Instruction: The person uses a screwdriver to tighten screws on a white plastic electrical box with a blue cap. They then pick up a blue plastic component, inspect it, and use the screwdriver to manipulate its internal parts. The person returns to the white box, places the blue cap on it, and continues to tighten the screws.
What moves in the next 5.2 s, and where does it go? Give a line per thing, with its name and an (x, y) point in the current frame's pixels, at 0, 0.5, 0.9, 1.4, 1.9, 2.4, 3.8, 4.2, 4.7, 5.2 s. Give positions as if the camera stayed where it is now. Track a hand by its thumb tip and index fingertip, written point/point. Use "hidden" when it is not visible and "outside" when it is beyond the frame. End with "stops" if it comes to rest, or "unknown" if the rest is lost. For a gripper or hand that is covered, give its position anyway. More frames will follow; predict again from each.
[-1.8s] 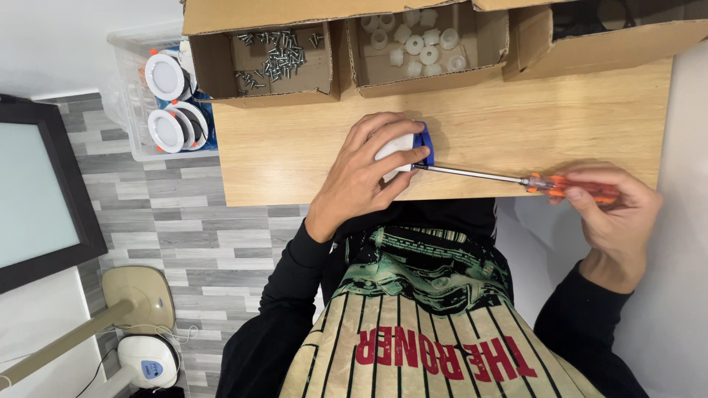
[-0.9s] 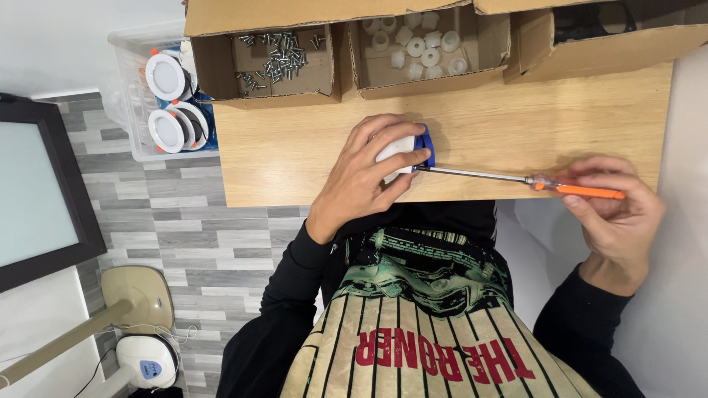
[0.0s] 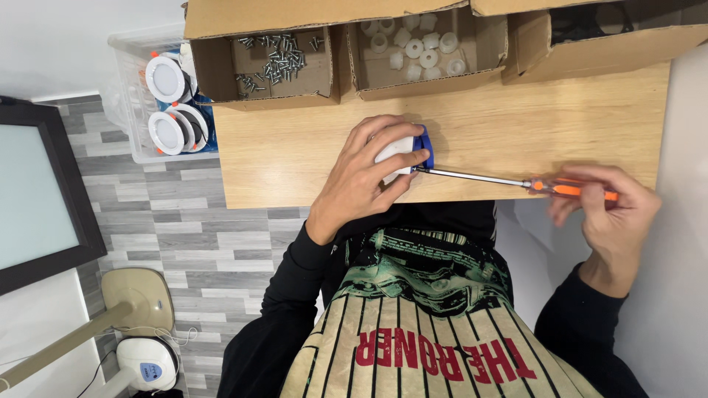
orange-handled screwdriver: (524, 184) (526, 182) (525, 184) (523, 185) (522, 177) (522, 178) (525, 142) (502, 129) (511, 136) (513, 133)
blue flip-cap socket with black core: (424, 147) (424, 147) (423, 148) (422, 148) (423, 150) (422, 151) (415, 143) (415, 150) (408, 161) (427, 166)
white plastic electrical box: (395, 155) (395, 154) (395, 154) (393, 154) (395, 153) (395, 146) (395, 134) (392, 143) (415, 157) (414, 152)
left hand: (417, 170)/(426, 156) (416, 170)/(426, 156) (415, 171)/(425, 158) (410, 168)/(422, 159) (412, 169)/(421, 161) (420, 169)/(421, 161) (427, 177)/(426, 111) (429, 180)/(436, 127) (427, 199)/(434, 137) (441, 206)/(449, 159)
right hand: (581, 180)/(568, 173) (560, 198)/(580, 182) (565, 190)/(578, 171) (573, 180)/(573, 168) (570, 185)/(572, 168) (572, 194)/(576, 194) (565, 150)/(569, 143) (520, 137)/(532, 123) (531, 151)/(543, 139) (529, 143)/(539, 131)

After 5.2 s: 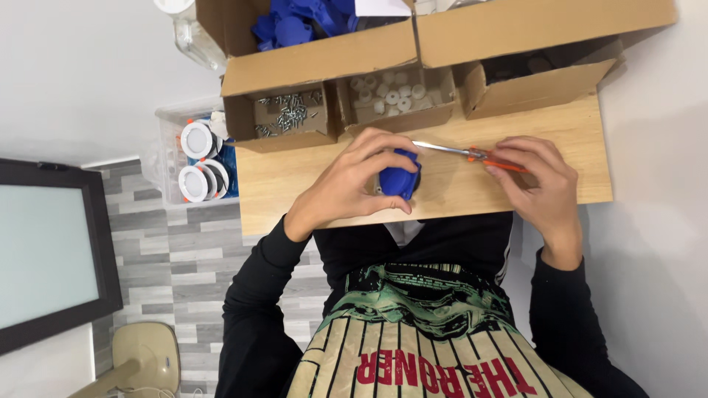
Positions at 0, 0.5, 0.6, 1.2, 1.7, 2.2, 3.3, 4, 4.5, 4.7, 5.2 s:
orange-handled screwdriver: (471, 154) (496, 157) (496, 157) (496, 157) (433, 146) (494, 134) outside outside (392, 10) (389, 7) outside
blue flip-cap socket with black core: (398, 178) (456, 158) (459, 153) outside (135, 4) outside outside outside outside outside outside
left hand: (414, 211)/(415, 171) (460, 197)/(469, 150) (464, 189)/(472, 144) (244, 81)/outside (75, 22)/outside outside outside outside outside outside outside
right hand: (487, 162)/(492, 151) (479, 139)/(482, 135) (487, 136)/(488, 135) (582, 52)/(581, 51) (437, 172)/(437, 147) (516, 156)/(494, 129) outside outside outside/(392, 9) outside/(391, 8) outside/(375, 9)

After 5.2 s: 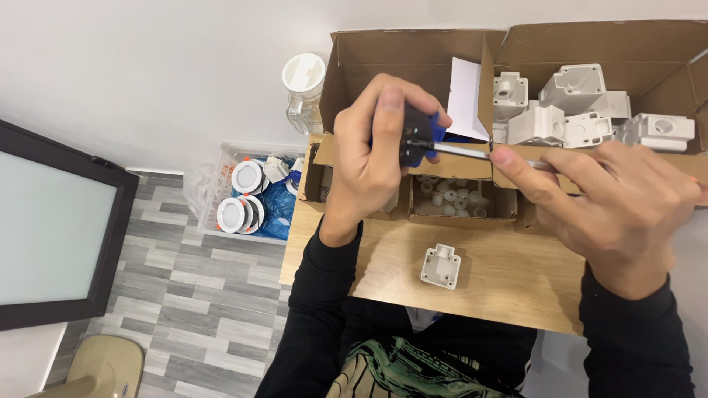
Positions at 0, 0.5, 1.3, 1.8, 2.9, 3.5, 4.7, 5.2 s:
orange-handled screwdriver: (544, 166) (497, 167) (508, 177) (516, 168) (634, 126) (655, 127) (576, 175) (668, 182)
blue flip-cap socket with black core: (415, 135) (409, 126) (395, 137) (398, 126) (339, 79) (401, 117) (498, 131) (494, 152)
left hand: (398, 93)/(431, 113) (389, 91)/(421, 106) (369, 97)/(410, 111) (377, 81)/(411, 105) (315, 94)/(330, 30) (432, 167)/(402, 77) (496, 120)/(529, 89) (484, 118)/(533, 139)
right hand: (520, 144)/(494, 149) (520, 158)/(476, 149) (550, 151)/(474, 162) (532, 150)/(461, 149) (621, 131)/(625, 100) (616, 122)/(615, 99) (492, 138)/(515, 111) (556, 181)/(534, 139)

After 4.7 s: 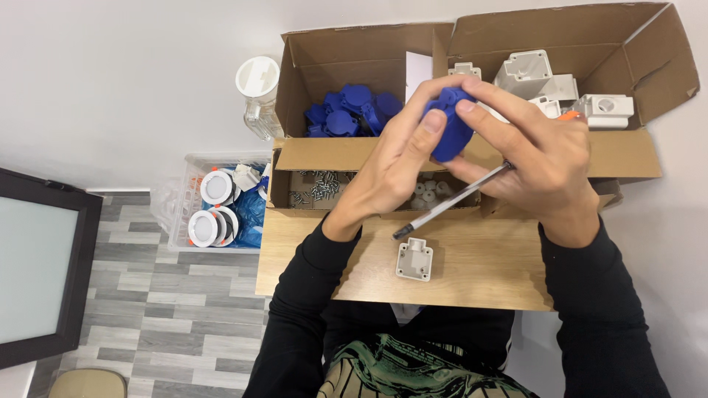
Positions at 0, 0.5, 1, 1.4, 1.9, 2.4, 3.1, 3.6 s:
orange-handled screwdriver: (498, 171) (546, 178) (581, 114) (518, 173) (483, 196) (529, 167) (534, 160) (541, 158)
blue flip-cap socket with black core: (448, 125) (446, 146) (452, 145) (443, 136) (436, 142) (439, 118) (452, 117) (452, 115)
left hand: (439, 116)/(473, 81) (430, 114)/(482, 131) (425, 104)/(479, 146) (413, 97)/(476, 122) (415, 105)/(475, 108) (439, 128)/(459, 74) (474, 160)/(457, 77) (455, 140)/(458, 83)
right hand: (445, 131)/(463, 104) (506, 170)/(484, 129) (540, 97)/(540, 151) (463, 171)/(472, 123) (425, 165)/(448, 141) (473, 146)/(489, 102) (476, 133)/(488, 104) (490, 135)/(496, 84)

